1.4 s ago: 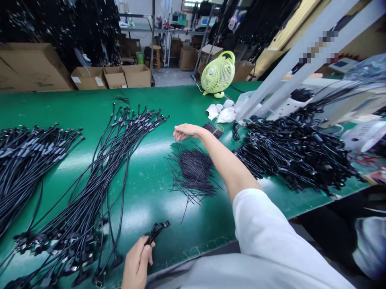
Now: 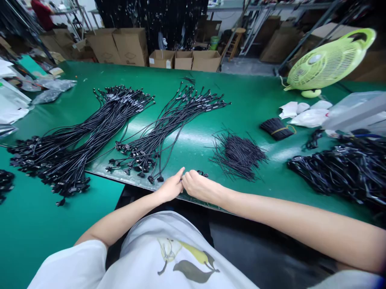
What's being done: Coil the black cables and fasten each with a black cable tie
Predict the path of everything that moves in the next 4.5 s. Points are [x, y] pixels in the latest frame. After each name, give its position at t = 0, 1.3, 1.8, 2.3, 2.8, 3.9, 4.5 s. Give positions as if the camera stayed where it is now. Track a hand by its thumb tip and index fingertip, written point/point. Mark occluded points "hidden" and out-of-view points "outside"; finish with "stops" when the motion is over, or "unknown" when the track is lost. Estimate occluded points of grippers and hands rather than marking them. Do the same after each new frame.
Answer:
black cable: [192, 174] [188, 172] [183, 166] [183, 164] [183, 163] [185, 165] [185, 159]
black cable tie: hidden [188, 172] [183, 167] [183, 165] hidden hidden hidden
left hand: [185, 183]/[186, 169] [189, 175]/[193, 175] [184, 157]/[185, 157] [181, 154]/[188, 155] [180, 150]/[186, 150] [183, 150]/[188, 152] [181, 150]/[186, 148]
right hand: [190, 182]/[190, 186] [189, 171]/[191, 179] [182, 186]/[186, 174] [181, 181]/[184, 177] [180, 179]/[182, 174] [181, 180]/[186, 178] [189, 176]/[190, 176]

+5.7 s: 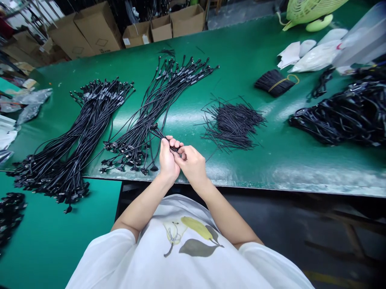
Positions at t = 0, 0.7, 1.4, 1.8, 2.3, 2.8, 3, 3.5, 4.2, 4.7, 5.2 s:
black cable: [169, 144] [186, 157] [192, 163] [196, 165] [193, 159] [191, 155] [199, 161] [201, 158] [219, 159] [341, 115] hidden
left hand: [162, 138]/[169, 140] [184, 165]/[188, 172] [185, 166]/[187, 176] [192, 166]/[194, 185] [193, 156]/[195, 172] [189, 156]/[191, 168] [195, 163]/[192, 179] [194, 165]/[194, 171] [199, 168]/[200, 168] [142, 140]/[141, 130] [119, 121]/[123, 124]
right hand: [175, 153]/[178, 156] [197, 147]/[190, 148] [203, 154]/[195, 157] [197, 168]/[199, 165] [197, 149]/[194, 148] [203, 145]/[198, 141] [200, 163]/[188, 153] [192, 161]/[196, 150] [224, 147]/[219, 149] [330, 121]/[354, 107] [255, 107]/[251, 101]

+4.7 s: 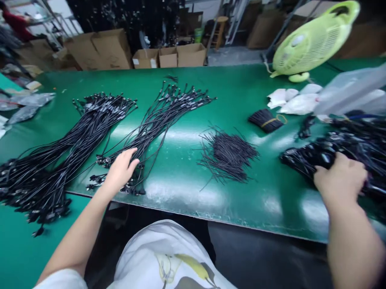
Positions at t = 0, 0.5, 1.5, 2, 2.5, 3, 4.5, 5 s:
black cable: hidden hidden [109, 173] [147, 162] [144, 168] [149, 178] [176, 210] [175, 206]
left hand: [138, 159]/[137, 148] [116, 137]/[120, 140] [94, 169]/[105, 175] [113, 177]/[124, 181] [130, 173]/[137, 163] [145, 187]/[150, 196] [177, 216]/[177, 219] [177, 210]/[172, 216]
right hand: [317, 163]/[337, 154] [250, 144]/[246, 137] [199, 156]/[196, 160] [192, 159]/[192, 157] [169, 214]/[172, 215] [161, 175]/[161, 177] [189, 167]/[172, 183] [177, 213]/[178, 205]

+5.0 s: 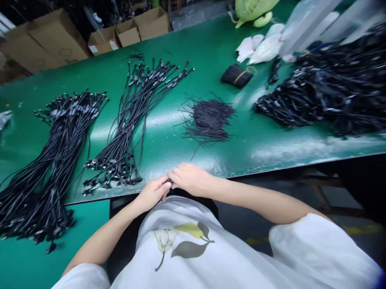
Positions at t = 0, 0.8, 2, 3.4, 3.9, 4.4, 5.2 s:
black cable: [169, 182] [174, 169] [174, 163] [153, 175] [160, 165] [166, 167] [204, 155]
black cable tie: hidden hidden [164, 165] [154, 173] [160, 166] [164, 172] hidden
left hand: [171, 185]/[170, 192] [178, 171]/[178, 177] [169, 174]/[174, 173] [142, 160]/[165, 170] [165, 178]/[161, 165] [159, 171]/[169, 180] [163, 167]/[162, 164]
right hand: [172, 187]/[173, 181] [212, 136]/[206, 135] [170, 180]/[164, 179] [160, 172]/[163, 177] [164, 166]/[168, 172] [165, 171]/[166, 155] [199, 150]/[194, 150]

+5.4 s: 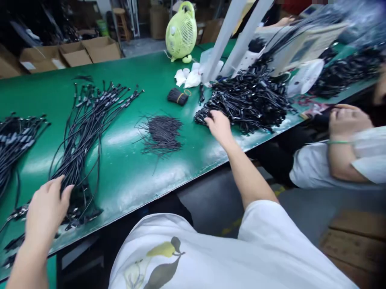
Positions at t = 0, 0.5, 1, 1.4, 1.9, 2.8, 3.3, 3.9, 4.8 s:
black cable: [208, 119] [216, 115] hidden hidden hidden hidden hidden hidden hidden
black cable: hidden hidden hidden [108, 122] [60, 121] [66, 83] [121, 165] [42, 157] [113, 184]
left hand: [82, 183]/[79, 170] [62, 169]/[63, 172] [51, 172]/[59, 168] [39, 199]/[54, 192] [53, 166]/[57, 155] [51, 156]/[57, 163] [113, 180]/[128, 180] outside/[9, 181] [102, 184]/[117, 194]
right hand: [203, 123]/[203, 122] [210, 116]/[210, 110] [106, 137]/[101, 133] [115, 115]/[111, 114] [61, 87]/[62, 89] unknown

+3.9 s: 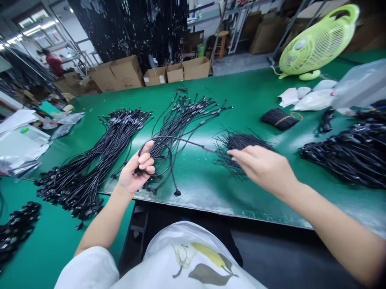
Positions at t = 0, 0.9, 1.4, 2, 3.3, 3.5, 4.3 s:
black cable: [166, 138] [195, 176] [201, 187] [205, 195] [217, 205] [214, 209] [206, 181]
left hand: [141, 151]/[150, 145] [187, 172]/[191, 186] [201, 198]/[203, 197] [208, 199]/[208, 206] [224, 200]/[216, 213] [223, 203]/[216, 215] [206, 184]/[204, 193]
right hand: [235, 159]/[229, 156] [204, 161]/[199, 171] [215, 170]/[195, 170] [201, 168]/[197, 164] [224, 207]/[225, 209] [222, 204]/[224, 207] [273, 136]/[269, 138]

